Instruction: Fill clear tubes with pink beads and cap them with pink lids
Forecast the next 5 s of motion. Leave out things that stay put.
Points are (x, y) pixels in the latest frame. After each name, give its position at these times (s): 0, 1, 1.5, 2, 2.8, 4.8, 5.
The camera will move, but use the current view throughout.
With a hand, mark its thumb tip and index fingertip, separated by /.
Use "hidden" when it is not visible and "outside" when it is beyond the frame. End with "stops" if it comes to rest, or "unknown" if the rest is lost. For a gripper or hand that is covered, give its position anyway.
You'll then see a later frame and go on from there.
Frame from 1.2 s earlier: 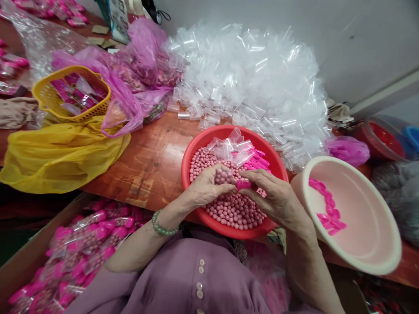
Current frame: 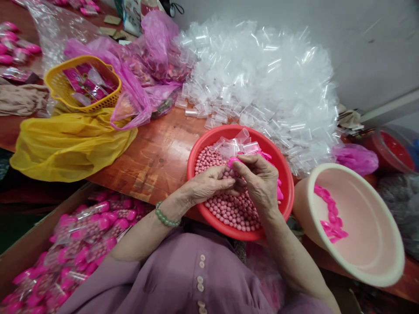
left hand: (241, 182)/(247, 174) (226, 150)/(247, 167) (230, 151)/(238, 177) (233, 153)/(236, 180) (225, 148)/(244, 168) (94, 232)/(110, 227) (159, 201)/(167, 189)
right hand: (233, 162)/(237, 160) (217, 185)/(228, 152) (234, 164)/(231, 155) (233, 169)/(228, 162) (212, 186)/(224, 152) (258, 186)/(252, 183) (255, 184)/(252, 178)

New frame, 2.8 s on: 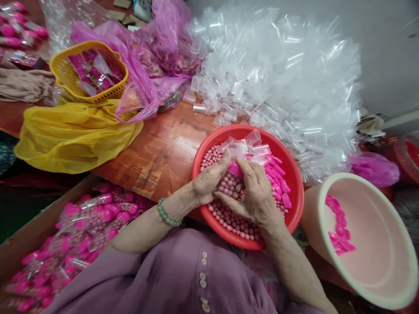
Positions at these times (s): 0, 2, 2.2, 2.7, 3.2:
clear plastic tube: hidden hidden (263, 187) (251, 187) (242, 185)
left hand: (235, 151)/(254, 174) (96, 227)/(111, 223) (161, 202)/(170, 190) (244, 195)/(246, 174) (243, 193)/(246, 174)
right hand: (217, 191)/(235, 156) (265, 192)/(258, 187) (263, 190)/(260, 183) (255, 195)/(245, 177) (246, 191)/(241, 187)

